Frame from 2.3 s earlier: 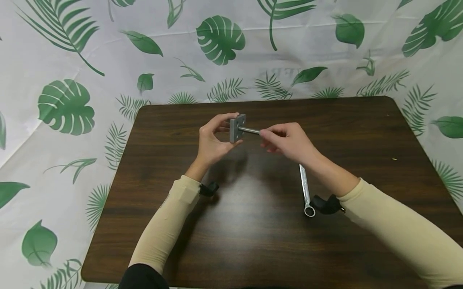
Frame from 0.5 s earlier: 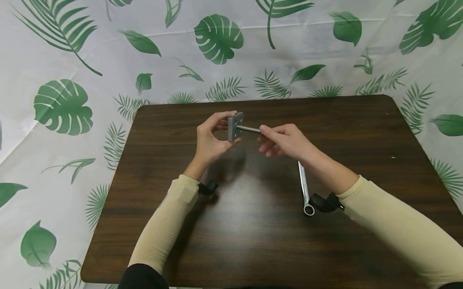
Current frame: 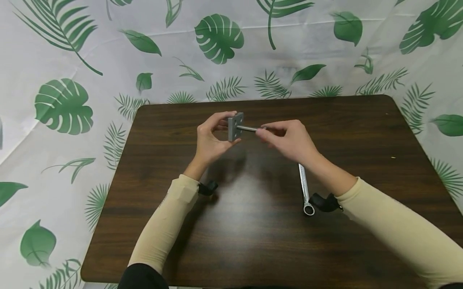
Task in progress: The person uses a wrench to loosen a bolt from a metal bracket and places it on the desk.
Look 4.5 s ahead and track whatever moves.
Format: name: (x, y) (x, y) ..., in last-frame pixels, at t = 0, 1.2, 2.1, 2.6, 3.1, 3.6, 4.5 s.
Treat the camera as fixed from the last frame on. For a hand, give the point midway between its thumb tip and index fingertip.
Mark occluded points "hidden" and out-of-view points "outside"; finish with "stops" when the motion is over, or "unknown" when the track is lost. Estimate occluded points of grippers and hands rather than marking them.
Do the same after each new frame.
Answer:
gray square metal bracket: (235, 127) (236, 126) (235, 129) (233, 131) (235, 148) (236, 161) (237, 162)
silver hex bolt: (250, 129) (252, 128) (262, 160) (264, 160) (273, 160) (276, 163) (277, 162)
left hand: (240, 126) (241, 126) (240, 130) (237, 132) (238, 149) (239, 161) (237, 163)
right hand: (260, 133) (263, 132) (267, 148) (271, 160) (279, 165) (280, 170) (279, 171)

